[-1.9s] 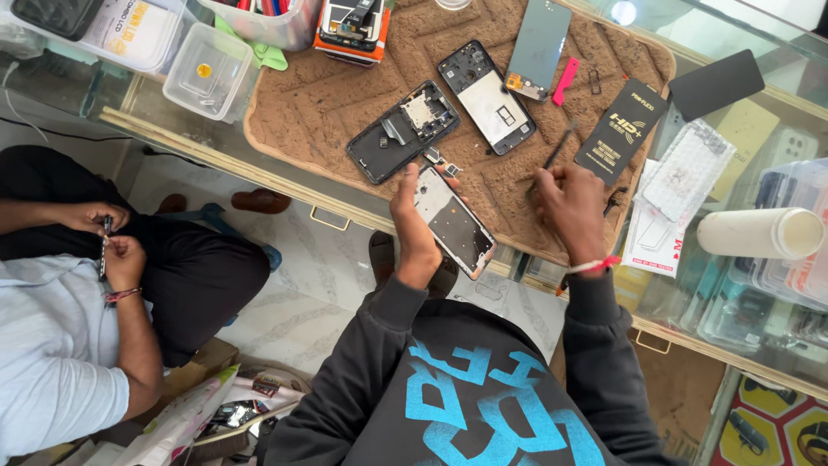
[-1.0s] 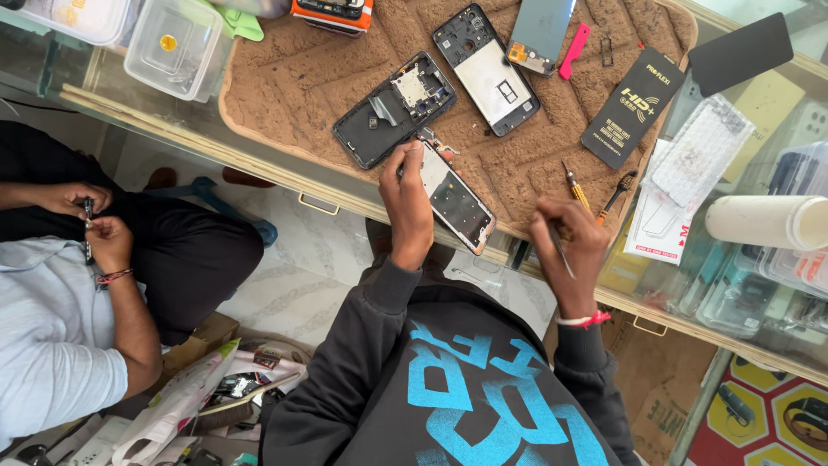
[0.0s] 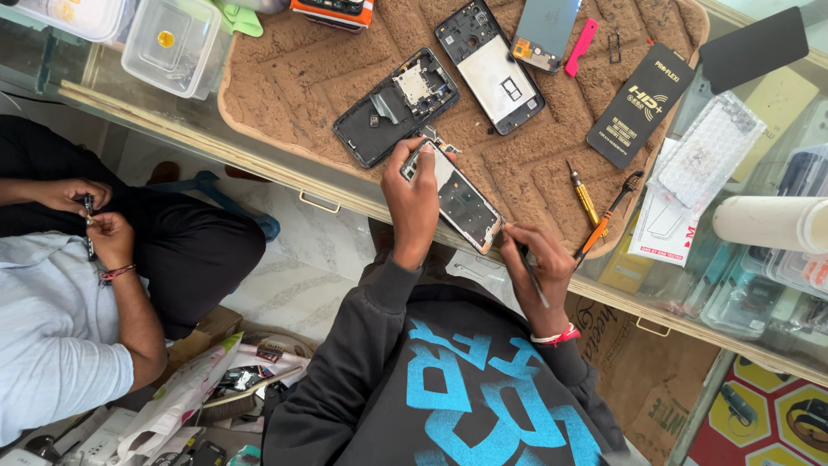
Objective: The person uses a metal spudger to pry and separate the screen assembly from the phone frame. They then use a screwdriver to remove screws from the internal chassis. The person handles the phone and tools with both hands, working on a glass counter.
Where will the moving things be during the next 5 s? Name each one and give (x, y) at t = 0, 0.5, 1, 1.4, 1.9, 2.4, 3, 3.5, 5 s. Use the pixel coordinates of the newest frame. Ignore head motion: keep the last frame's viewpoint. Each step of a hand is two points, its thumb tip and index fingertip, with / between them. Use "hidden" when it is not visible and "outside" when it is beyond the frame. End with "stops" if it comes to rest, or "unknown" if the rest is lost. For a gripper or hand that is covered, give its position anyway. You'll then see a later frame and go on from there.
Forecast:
dark metal tweezers (spudger): (528, 267) (538, 255) (537, 254) (538, 251) (537, 244) (522, 235) (514, 232) (520, 236) (530, 229)
right hand: (507, 238)/(511, 227) (511, 240)/(510, 228) (508, 234)/(508, 222) (506, 230)/(509, 219) (506, 227)/(506, 213) (495, 220)/(498, 212) (488, 217)/(491, 207) (485, 209)/(487, 198) (492, 210)/(491, 198)

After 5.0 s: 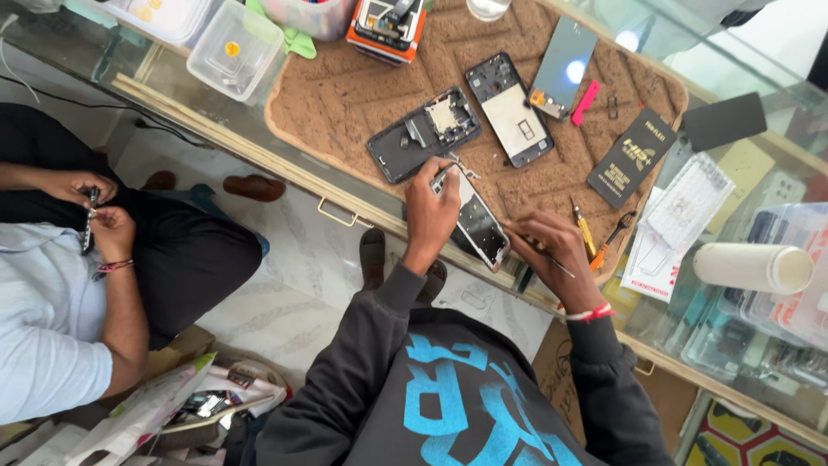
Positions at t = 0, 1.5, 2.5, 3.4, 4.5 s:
dark metal tweezers (spudger): (540, 250) (520, 235) (517, 228) (525, 254) (515, 231)
right hand: (505, 230)/(504, 219) (499, 221)/(504, 224) (497, 218)/(502, 219) (495, 225)/(506, 226) (489, 213)/(498, 214)

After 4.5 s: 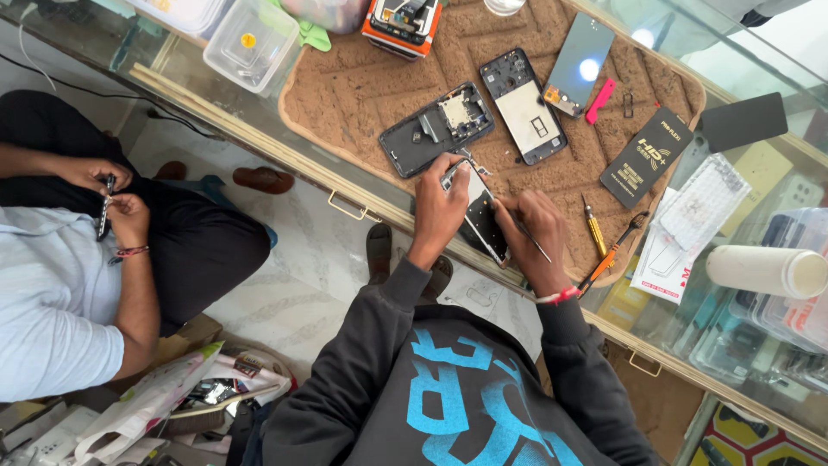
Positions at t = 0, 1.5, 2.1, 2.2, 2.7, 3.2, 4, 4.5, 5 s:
phone frame with silver and black inner plate: (480, 212) (480, 216) (486, 215) (482, 213) (480, 218) (482, 241) (511, 267) (529, 276) (539, 277)
dark metal tweezers (spudger): (525, 232) (532, 241) (541, 201) (597, 215) (563, 211) stops
left hand: (464, 167)/(464, 165) (465, 165)/(463, 164) (467, 164)/(465, 164) (464, 163)/(466, 166) (456, 162)/(472, 159) (465, 175)/(480, 174) (516, 201)/(529, 200) (530, 205)/(544, 206) (545, 213)/(556, 215)
right hand: (499, 214)/(509, 215) (501, 207)/(508, 209) (509, 187)/(511, 193) (546, 193)/(555, 201) (560, 207)/(563, 201) (523, 234)/(529, 249) (545, 251)/(547, 266) (575, 275)/(554, 275) (569, 250)/(580, 290)

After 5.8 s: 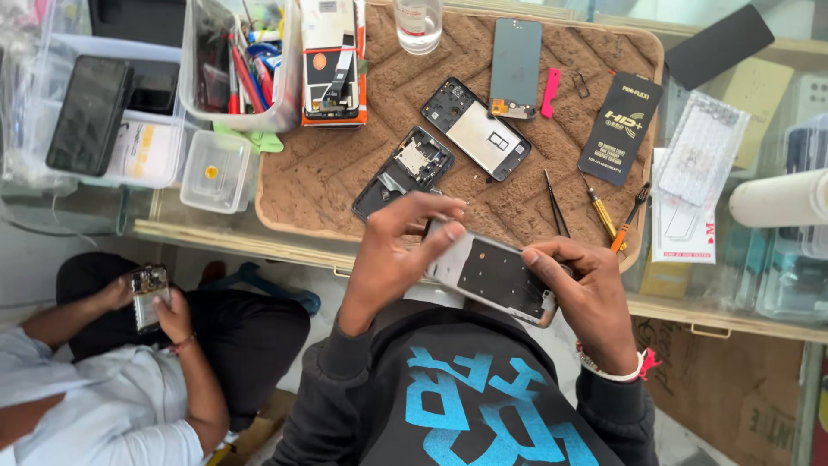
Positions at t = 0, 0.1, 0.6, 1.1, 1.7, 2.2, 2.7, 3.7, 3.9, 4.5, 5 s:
phone frame with silver and black inner plate: (489, 272) (484, 285) (495, 265) (513, 273) (516, 264) (516, 263) (517, 264) (525, 267) (523, 265) (530, 260) (523, 263)
left hand: (458, 232)/(458, 213) (468, 243)/(469, 236) (465, 236)/(467, 236) (480, 256)/(489, 249) (491, 252)/(497, 241) (489, 241)/(495, 235) (489, 243)/(498, 236) (497, 251)/(502, 238) (497, 251)/(495, 241) (497, 246)/(490, 247) (492, 232)/(485, 238)
right hand: (530, 257)/(522, 259) (519, 255)/(510, 258) (515, 248)/(515, 238) (532, 246)/(529, 241) (537, 238)/(535, 233) (538, 237)/(530, 238) (540, 238)/(533, 237) (545, 240)/(540, 237) (544, 240)/(539, 237) (549, 240)/(549, 237) (547, 238)/(548, 234)

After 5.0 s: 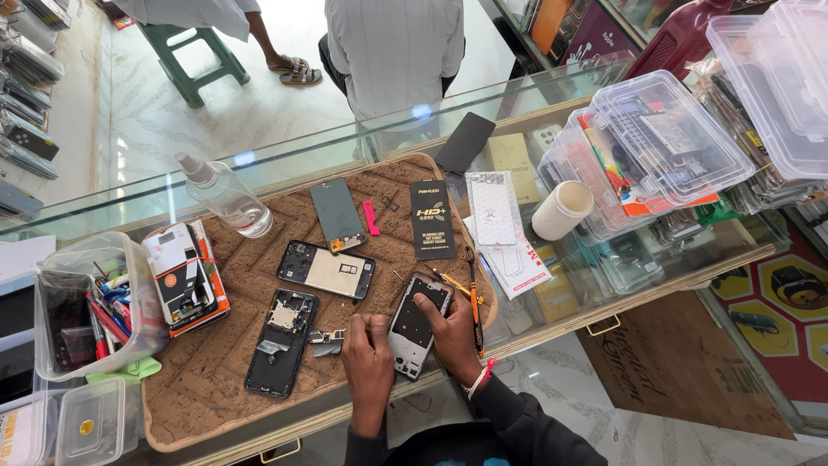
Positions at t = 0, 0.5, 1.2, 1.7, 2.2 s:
left hand: (379, 316)/(379, 326) (390, 331)/(392, 321) stops

